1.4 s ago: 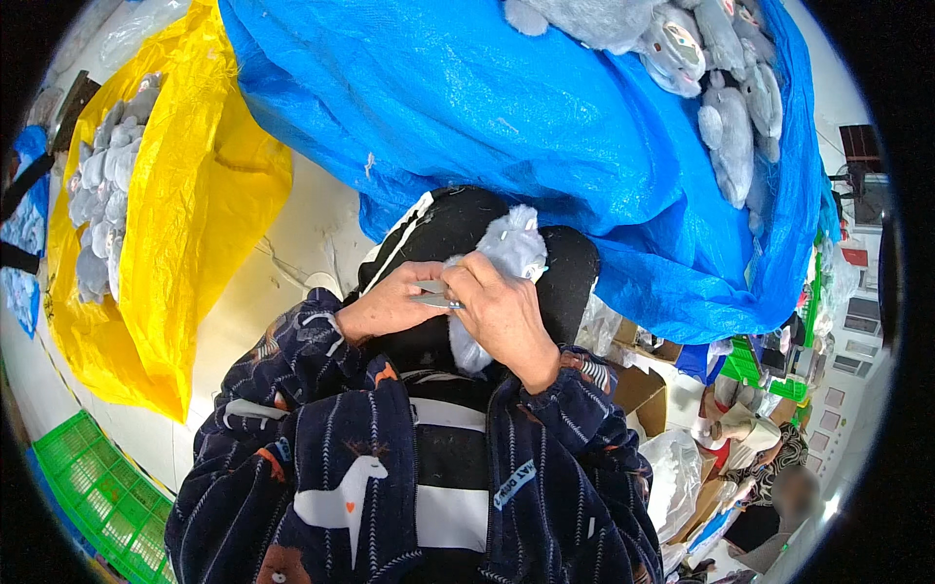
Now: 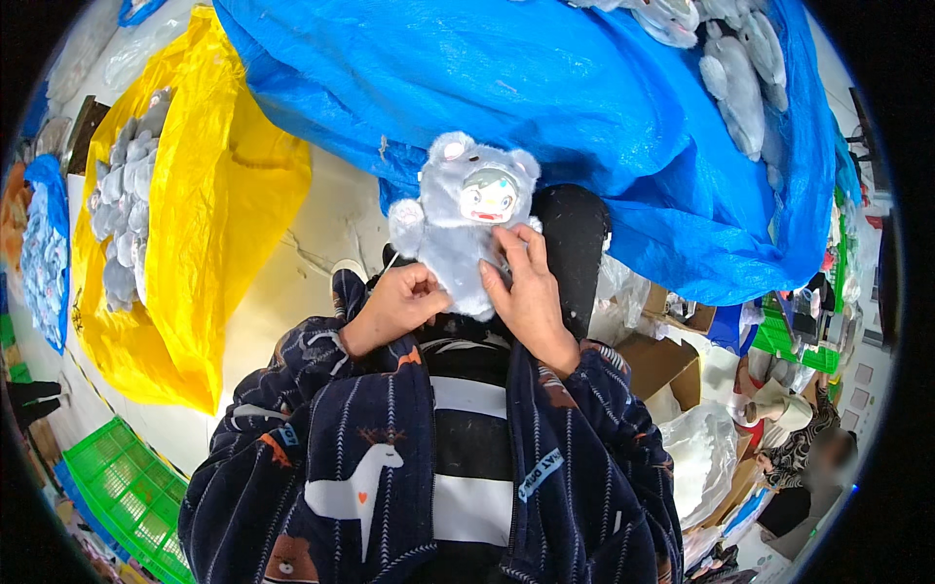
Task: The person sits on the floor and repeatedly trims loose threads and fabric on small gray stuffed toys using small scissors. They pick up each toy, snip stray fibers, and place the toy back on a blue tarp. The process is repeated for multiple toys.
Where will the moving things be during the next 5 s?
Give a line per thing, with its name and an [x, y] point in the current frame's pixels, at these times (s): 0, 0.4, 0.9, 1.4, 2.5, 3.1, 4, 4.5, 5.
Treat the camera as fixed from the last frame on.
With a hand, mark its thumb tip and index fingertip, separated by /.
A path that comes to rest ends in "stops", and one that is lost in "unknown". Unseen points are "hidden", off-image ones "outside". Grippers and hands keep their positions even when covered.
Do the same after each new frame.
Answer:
gray plush bear toy: [467, 226] [457, 229] [442, 227] [448, 239] [453, 222] [456, 213] [457, 217] [470, 246] [472, 250]
small thread scissors: hidden hidden hidden [513, 276] [503, 282] [519, 261] [509, 276] [495, 240] [538, 213]
left hand: [450, 300]/[442, 299] [409, 325]/[407, 324] [418, 275]/[424, 259] [423, 268]/[429, 257] [456, 261]/[457, 231] [477, 281]/[483, 222] [429, 250]/[435, 230] [431, 264]/[437, 246] [423, 269]/[430, 254]
right hand: [484, 267]/[499, 231] [477, 264]/[487, 229] [464, 321]/[462, 318] [474, 277]/[474, 272] [483, 295]/[490, 295] [498, 269]/[496, 266] [479, 287]/[482, 279] [504, 233]/[510, 200] [523, 210]/[526, 199]

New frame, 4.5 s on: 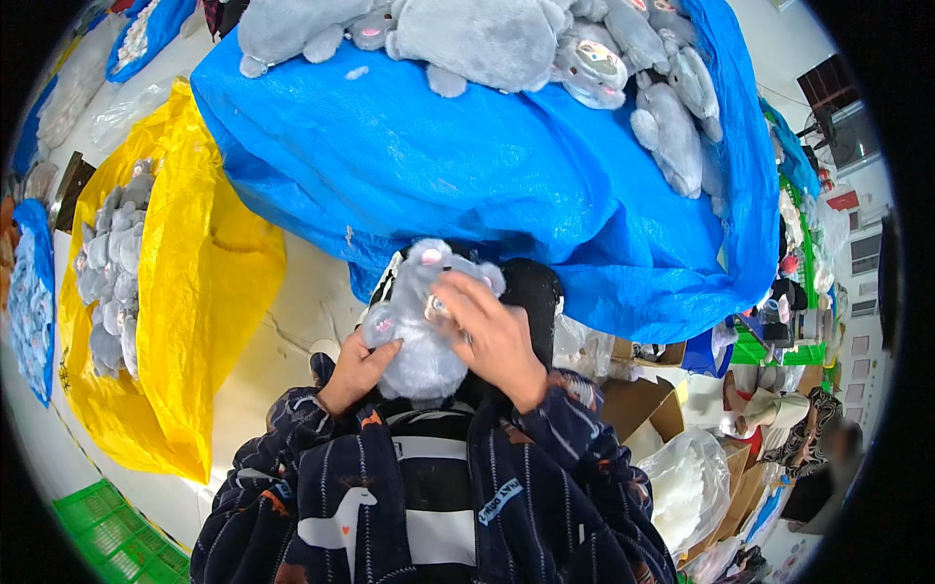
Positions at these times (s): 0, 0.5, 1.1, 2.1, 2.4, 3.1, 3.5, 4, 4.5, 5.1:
gray plush bear toy: [427, 324] [429, 327] [437, 328] [446, 333] [440, 330] [439, 330] [442, 330] [445, 332] [457, 334] [457, 332]
small thread scissors: [446, 318] [483, 288] [464, 288] [575, 249] [502, 304] [478, 287] [516, 308] [480, 284] [529, 263] [516, 317]
left hand: [396, 342]/[400, 326] [388, 348]/[394, 334] [420, 330]/[412, 304] [423, 331]/[414, 311] [421, 331]/[411, 313] [421, 330]/[412, 311] [424, 328]/[415, 312] [427, 334]/[416, 310] [435, 334]/[422, 310] [437, 334]/[424, 311]
right hand: [454, 310]/[456, 282] [469, 287]/[471, 277] [461, 298]/[468, 291] [549, 239]/[552, 251] [490, 309]/[489, 284] [468, 295]/[480, 293] [490, 305]/[494, 303] [482, 297]/[491, 295] [498, 276]/[498, 260] [501, 314]/[505, 298]

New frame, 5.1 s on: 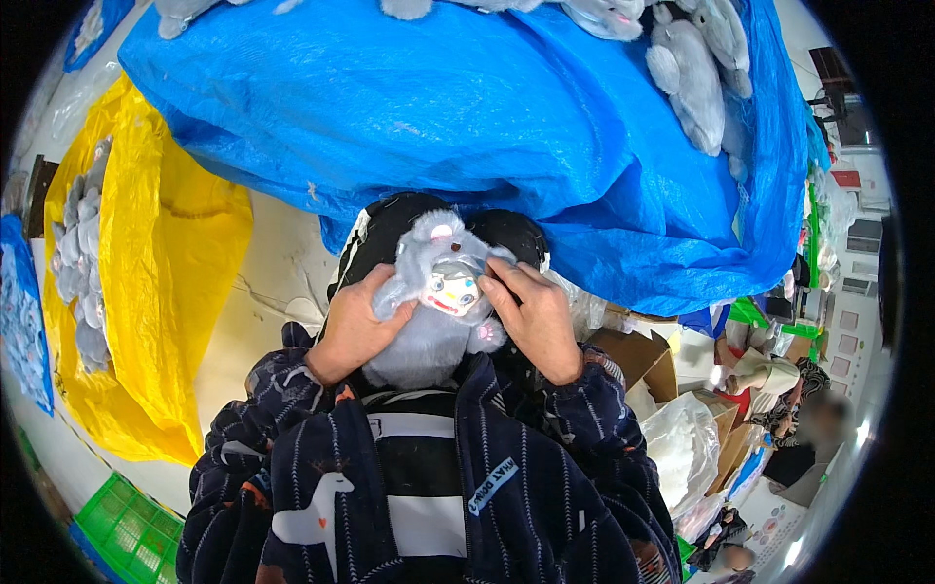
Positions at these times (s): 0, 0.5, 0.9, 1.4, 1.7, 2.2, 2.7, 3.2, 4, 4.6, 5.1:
gray plush bear toy: [435, 302] [436, 302] [438, 303] [431, 303] [434, 309] [440, 304] [413, 294] [25, 272] hidden hidden hidden
gray plush bear toy: [467, 4] [467, 4] [467, 4] [467, 4] [467, 4] [467, 4] [467, 4] [467, 4] [458, 328] [456, 322] [457, 315]
small thread scissors: [504, 286] [502, 287] [523, 288] [481, 260] [479, 279] [546, 280] [543, 250] outside [559, 307] [554, 284] [497, 313]
left hand: [413, 304]/[398, 275] [413, 305]/[397, 276] [414, 304]/[399, 275] [415, 291]/[398, 248] [455, 249]/[420, 245] [451, 248]/[416, 248] [356, 258]/[361, 233] [128, 299]/[131, 283] [437, 347]/[442, 283] [417, 286]/[427, 279] [420, 280]/[431, 269]
right hand: [487, 283]/[492, 263] [488, 283]/[494, 261] [495, 292]/[503, 258] [477, 272]/[482, 255] [481, 289]/[479, 263] [523, 277]/[527, 267] [521, 248]/[529, 245] outside [519, 314]/[519, 297] [517, 296]/[512, 292] [503, 329]/[504, 289]

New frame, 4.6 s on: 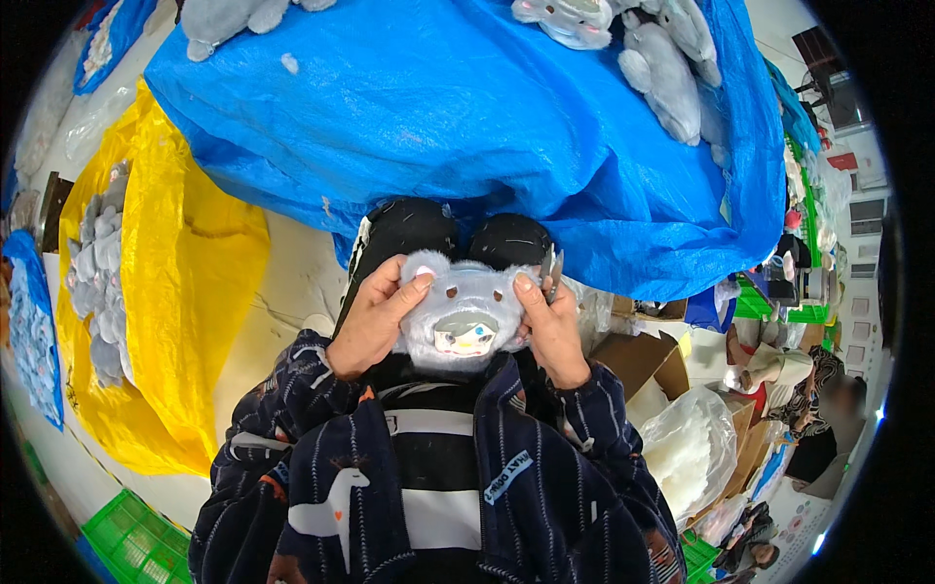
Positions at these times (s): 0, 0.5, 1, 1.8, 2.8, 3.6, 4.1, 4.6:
gray plush bear toy: [462, 311] [461, 304] [461, 302] [456, 300] [452, 279] [454, 282] [451, 290] [444, 283]
small thread scissors: [551, 273] [497, 298] [519, 289] [503, 284] [412, 307] [427, 301] [500, 223] [462, 282]
left hand: [424, 278]/[433, 273] [427, 274]/[436, 266] [433, 267]/[440, 268] [429, 258]/[435, 260] [410, 319]/[413, 289] [420, 313]/[429, 301] [422, 308]/[431, 303] [412, 306]/[419, 301]
right hand: [516, 285]/[512, 285] [505, 314]/[503, 275] [493, 308]/[491, 267] [489, 281]/[495, 273] [423, 324]/[420, 291] [419, 306]/[419, 275] [473, 228]/[481, 265] [430, 289]/[437, 272]

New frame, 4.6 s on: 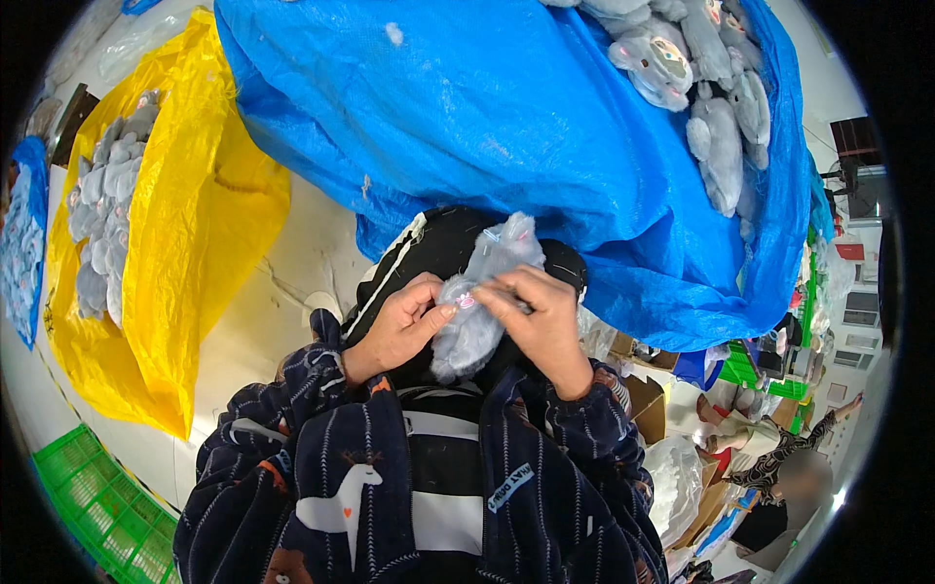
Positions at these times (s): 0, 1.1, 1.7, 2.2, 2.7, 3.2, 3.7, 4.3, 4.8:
gray plush bear toy: [488, 295] [490, 292] [439, 284] [429, 273] [431, 278] [444, 248] [451, 254] [469, 265] [409, 265]
small thread scissors: [513, 299] [445, 307] [539, 280] [557, 290] [529, 291] [494, 315] [496, 322] [461, 343] [467, 336]
left hand: [452, 310]/[458, 307] [429, 311]/[438, 297] [384, 323]/[384, 307] [478, 301]/[472, 285] [453, 347]/[464, 314] [433, 326]/[459, 297] [414, 312]/[424, 300] [430, 314]/[425, 293] [402, 304]/[411, 278]
right hand: [480, 299]/[491, 285] [449, 312]/[458, 298] [506, 289]/[521, 270] [527, 300]/[518, 292] [498, 302]/[491, 297] [465, 320]/[462, 330] [476, 333]/[471, 348] [451, 353]/[455, 345] [451, 341]/[455, 336]

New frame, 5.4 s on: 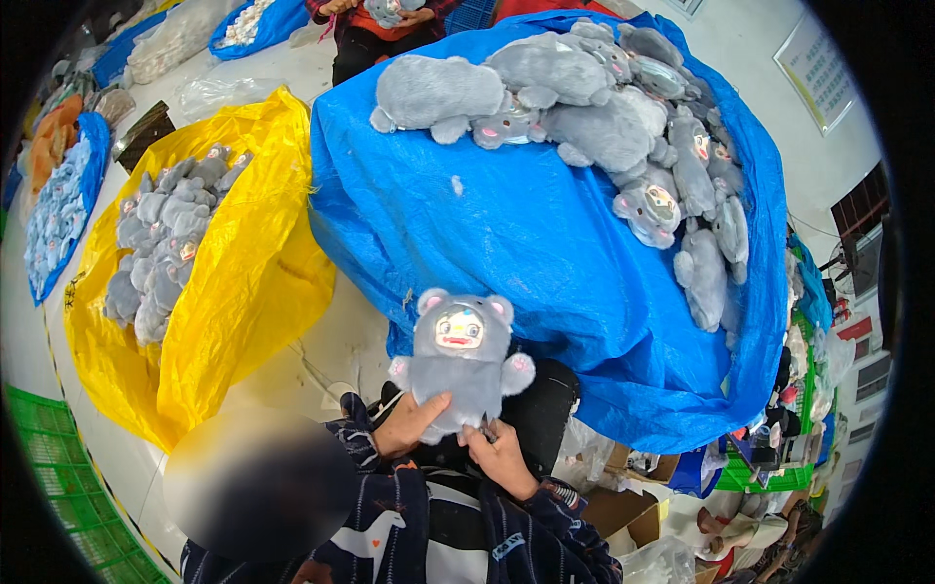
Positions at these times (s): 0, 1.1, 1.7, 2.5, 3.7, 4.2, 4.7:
gray plush bear toy: [649, 204] [649, 204] [653, 215] [482, 418] [518, 426] stops
small thread scissors: [488, 429] [679, 289] [676, 247] [557, 407] [550, 448] [557, 431] [533, 437]
left hand: [445, 396]/[459, 385] [395, 336]/[403, 345] [464, 481]/[504, 459] [474, 418]/[487, 364] [503, 438]/[514, 420] [492, 441]/[517, 438] [492, 440]/[516, 439]
right hand: [464, 427]/[460, 438] [658, 281]/[671, 273] [667, 250]/[678, 240] [536, 411]/[539, 393] [525, 445]/[539, 430] [536, 436]/[529, 440] [532, 452]/[540, 428]

